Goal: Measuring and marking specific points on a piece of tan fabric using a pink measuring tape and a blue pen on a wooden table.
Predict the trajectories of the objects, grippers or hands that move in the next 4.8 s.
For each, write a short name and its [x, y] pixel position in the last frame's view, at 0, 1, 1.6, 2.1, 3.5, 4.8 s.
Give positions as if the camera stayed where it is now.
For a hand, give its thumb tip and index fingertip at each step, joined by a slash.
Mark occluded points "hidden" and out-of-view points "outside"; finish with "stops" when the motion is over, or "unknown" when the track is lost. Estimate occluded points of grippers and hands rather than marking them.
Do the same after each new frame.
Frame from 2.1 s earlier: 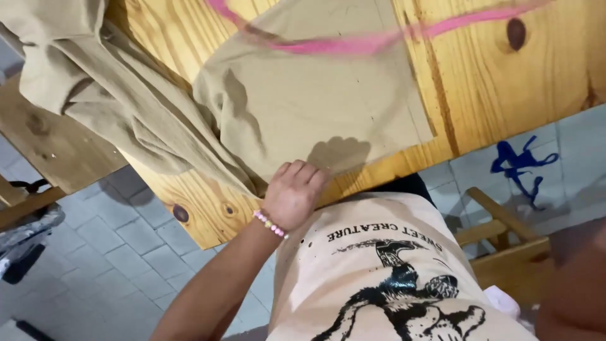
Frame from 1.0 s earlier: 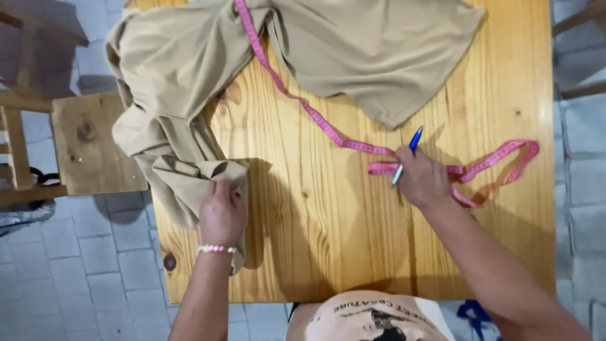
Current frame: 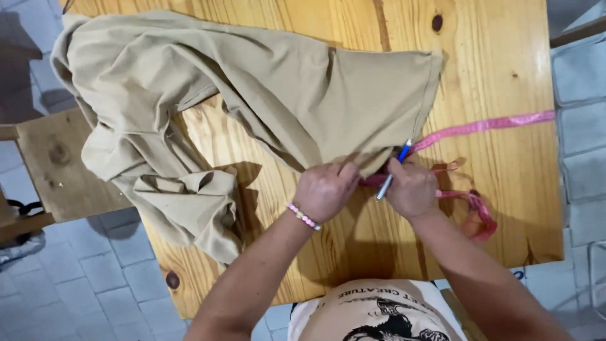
tan fabric trousers: [232, 90] [256, 117] [266, 122] [277, 128] [283, 167] [331, 153]
pink measuring tape: [454, 175] [467, 193] [463, 241] [466, 243] [492, 241] [502, 232]
blue and silver pen: [394, 170] [464, 226] [404, 266] [416, 267] [443, 257] [444, 254]
left hand: [356, 179]/[349, 177] [399, 211]/[399, 208] [385, 176]/[395, 165] [434, 148]/[437, 94] [439, 158]/[435, 103] [428, 80]/[439, 77]
right hand: [386, 178]/[391, 174] [453, 219]/[450, 218] [403, 276]/[400, 271] [420, 274]/[408, 248] [442, 261]/[431, 241] [450, 260]/[438, 250]

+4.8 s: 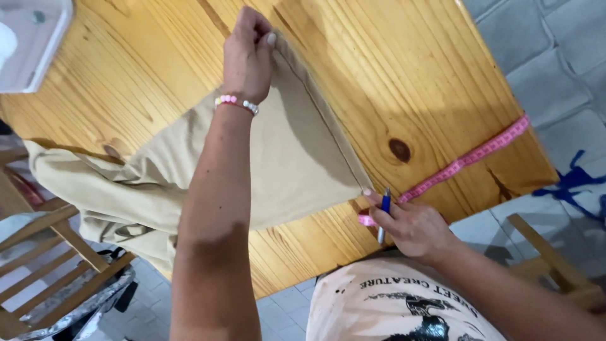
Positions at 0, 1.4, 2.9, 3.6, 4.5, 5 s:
pink measuring tape: [450, 170] [446, 174] [445, 172] [448, 173] [463, 180] [454, 181]
blue and silver pen: [383, 216] [381, 218] [382, 216] [382, 213] [430, 201] [410, 214]
left hand: [264, 42]/[265, 36] [286, 38]/[281, 44] [341, 146]/[355, 104] [323, 157]/[339, 104] [350, 226]/[361, 178] [358, 222]/[352, 166]
right hand: [394, 219]/[374, 214] [389, 216]/[374, 215] [376, 226]/[369, 214] [386, 222]/[372, 211] [420, 199]/[412, 197] [412, 213]/[400, 209]

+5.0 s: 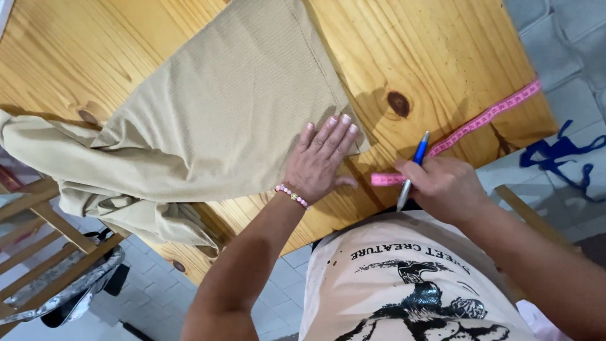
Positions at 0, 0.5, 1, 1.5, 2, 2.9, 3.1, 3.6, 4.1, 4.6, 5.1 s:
pink measuring tape: [459, 134] [464, 142] [337, 221] [270, 268] [252, 210] [182, 226] [204, 208] [216, 201] [219, 198] stops
blue and silver pen: [413, 171] [506, 155] [523, 121] [427, 191] [402, 200] [380, 196] [384, 169] [413, 138] [407, 138] [399, 136] [397, 134]
left hand: [358, 185]/[353, 125] [464, 212]/[465, 192] [289, 250]/[303, 247] [167, 314]/[170, 308] [336, 156]/[342, 140] [252, 194]/[245, 176] [358, 196]/[357, 181] [348, 151]/[347, 149] [357, 153]/[358, 151] stops
right hand: [415, 170]/[403, 166] [511, 161]/[498, 114] [461, 105]/[466, 114] [404, 204]/[409, 201] [392, 211]/[386, 210] [378, 209]/[363, 208] [366, 193]/[368, 183] [381, 149]/[395, 143] [376, 150]/[386, 144] [366, 149]/[378, 143] [365, 147]/[379, 141]

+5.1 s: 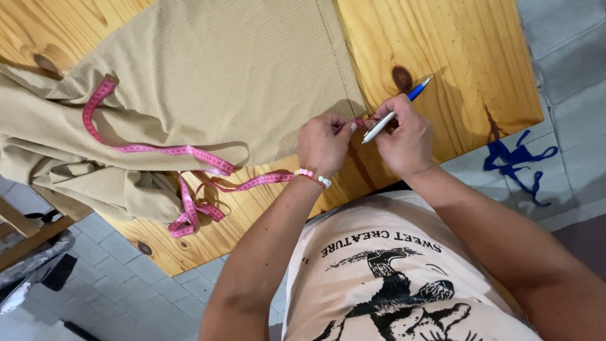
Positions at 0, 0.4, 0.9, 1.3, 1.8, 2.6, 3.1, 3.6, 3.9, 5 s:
blue and silver pen: [398, 110] [397, 108] [394, 103] [396, 101] [394, 100] [395, 100] [417, 103] [352, 117] [354, 112] [349, 120]
left hand: [353, 128]/[351, 127] [353, 128]/[351, 127] [334, 136]/[329, 131] [318, 138]/[312, 139] [318, 139]/[312, 141] [319, 141]/[325, 143] [319, 144]/[323, 140] [323, 140]/[320, 143] [321, 143]/[317, 146] [318, 143]/[316, 147]
right hand: [364, 122]/[379, 116] [365, 123]/[381, 112] [367, 123]/[381, 109] [367, 122]/[380, 109] [366, 121]/[379, 108] [367, 122]/[380, 110] [381, 96]/[394, 87] [327, 124]/[319, 115] [329, 129]/[325, 123] [327, 130]/[324, 126]

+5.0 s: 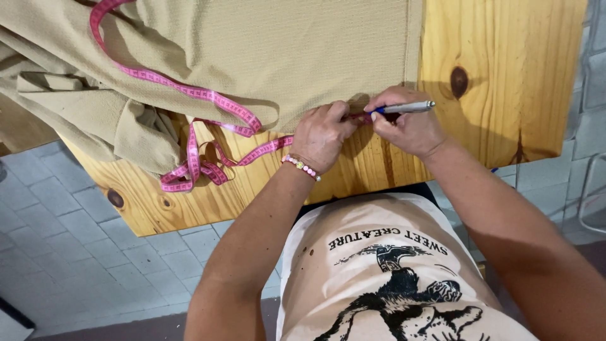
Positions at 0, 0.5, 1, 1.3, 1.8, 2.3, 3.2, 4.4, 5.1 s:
pink measuring tape: [232, 120] [232, 121] [233, 118] [237, 114] [236, 109] [236, 107] [235, 109] [233, 114] [233, 115]
blue and silver pen: [400, 109] [455, 108] [436, 118] [444, 126] [442, 91] [438, 84] [435, 81] [490, 78] [401, 71]
left hand: [354, 125]/[350, 129] [354, 123]/[353, 128] [354, 122]/[357, 125] [357, 123]/[363, 121] [351, 87]/[361, 87] [351, 86]/[360, 88] [348, 87]/[357, 94] [351, 103]/[355, 87] [351, 93]/[347, 96]
right hand: [372, 114]/[370, 108] [427, 82]/[420, 72] [408, 114]/[429, 96] [421, 107]/[436, 96] [420, 82]/[440, 63] [418, 82]/[439, 57] [417, 85]/[434, 57] [472, 47]/[477, 24] [371, 79]/[367, 72]

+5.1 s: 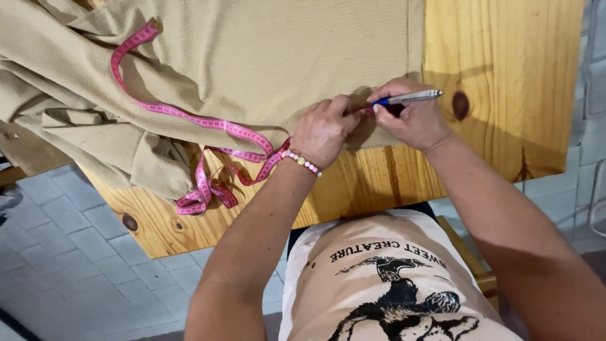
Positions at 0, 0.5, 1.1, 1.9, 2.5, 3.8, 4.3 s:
pink measuring tape: [243, 142] [242, 140] [243, 141] [247, 128] [238, 119] [243, 108] [239, 109]
blue and silver pen: [404, 99] [403, 98] [459, 107] [456, 85] [446, 81] [429, 90] [428, 89]
left hand: [356, 119]/[353, 121] [352, 120]/[355, 118] [359, 118]/[357, 116] [361, 93]/[370, 88] [350, 73]/[360, 75] [345, 70]/[357, 75] [345, 71]/[356, 74]
right hand: [375, 106]/[371, 99] [374, 106]/[370, 98] [424, 77]/[418, 71] [423, 74]/[448, 47] [419, 63]/[436, 62] [414, 75]/[425, 78] [415, 73]/[423, 77]

